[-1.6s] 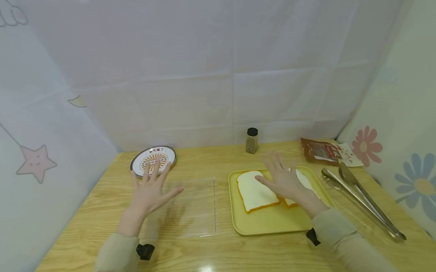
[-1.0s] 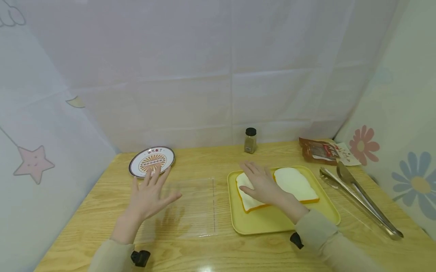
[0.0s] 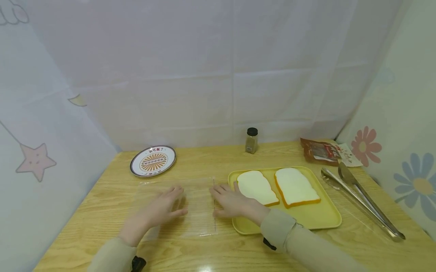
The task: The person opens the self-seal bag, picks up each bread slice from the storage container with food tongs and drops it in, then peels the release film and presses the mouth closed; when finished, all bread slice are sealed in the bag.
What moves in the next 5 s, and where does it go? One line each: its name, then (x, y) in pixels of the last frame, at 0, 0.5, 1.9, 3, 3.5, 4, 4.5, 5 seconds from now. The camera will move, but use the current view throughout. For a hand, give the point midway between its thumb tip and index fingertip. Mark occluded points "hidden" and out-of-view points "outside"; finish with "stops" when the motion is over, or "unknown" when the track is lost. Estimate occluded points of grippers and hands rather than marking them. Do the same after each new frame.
right hand: (205, 201) (202, 206) (201, 209) (197, 208) unknown

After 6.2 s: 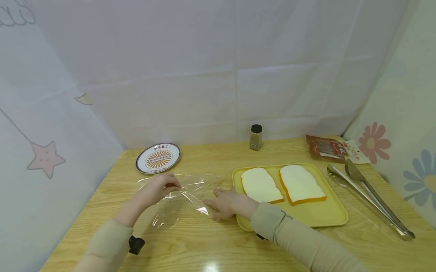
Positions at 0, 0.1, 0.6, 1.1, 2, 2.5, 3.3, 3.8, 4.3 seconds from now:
left hand: (175, 190) (173, 188) (171, 188) (176, 195) (175, 193) (175, 200) (174, 194) stops

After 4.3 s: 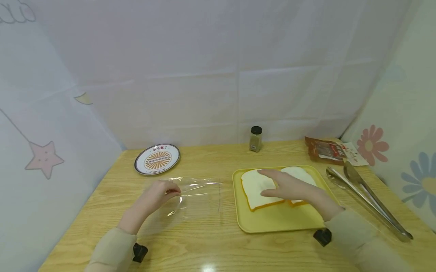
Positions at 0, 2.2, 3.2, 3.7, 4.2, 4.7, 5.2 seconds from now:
metal food tongs: (369, 199) (367, 193) (354, 230) (348, 231) (341, 229) (333, 221) (326, 212)
right hand: (254, 182) (364, 202) (359, 242) (349, 245) (342, 244) (333, 233) (320, 219)

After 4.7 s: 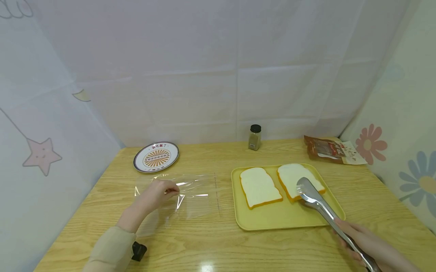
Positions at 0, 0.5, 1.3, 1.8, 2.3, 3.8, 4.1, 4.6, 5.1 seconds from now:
metal food tongs: (332, 219) (324, 210) (321, 207) (322, 200) (293, 203) (260, 201) (255, 201) (249, 202) (237, 201)
white bread slice with orange crust: (300, 182) (301, 182) (302, 182) (297, 177) (263, 186) (228, 200) (223, 200) (217, 201) (206, 201)
right hand: (331, 231) (318, 217) (313, 212) (315, 207) (290, 210) (259, 207) (254, 207) (248, 207) (236, 207)

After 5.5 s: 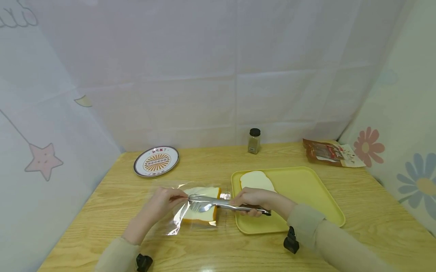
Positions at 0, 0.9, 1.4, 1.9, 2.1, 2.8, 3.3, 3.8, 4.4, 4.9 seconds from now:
clear plastic self-seal bag: (186, 208) (183, 205) (181, 204) (184, 204) (184, 202) (184, 202) (178, 201) (177, 204) (184, 201) (183, 200)
metal food tongs: (228, 204) (217, 203) (212, 204) (215, 201) (218, 198) (231, 197) (226, 197) (225, 198) (237, 196) (247, 192)
white bread slice with orange crust: (198, 205) (187, 202) (183, 202) (185, 202) (186, 201) (186, 199) (181, 199) (182, 202) (190, 198) (187, 198)
left hand: (181, 199) (182, 194) (181, 192) (175, 190) (175, 189) (175, 190) (177, 193) (176, 193) (173, 191) (170, 190)
right hand: (227, 210) (214, 207) (209, 208) (213, 205) (216, 203) (231, 202) (225, 201) (225, 202) (236, 199) (246, 197)

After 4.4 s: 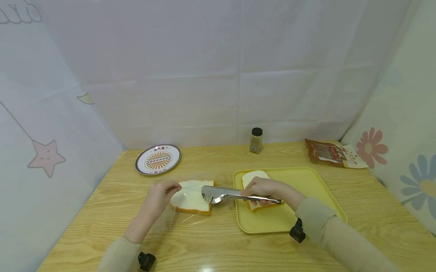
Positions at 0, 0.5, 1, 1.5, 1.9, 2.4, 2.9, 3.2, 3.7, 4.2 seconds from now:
metal food tongs: (239, 196) (249, 192) (285, 197) (319, 217) (324, 229) (311, 235) (303, 231) (302, 231) (299, 225) (291, 216)
right hand: (237, 199) (248, 197) (284, 204) (319, 227) (326, 242) (313, 246) (302, 241) (299, 240) (297, 235) (286, 223)

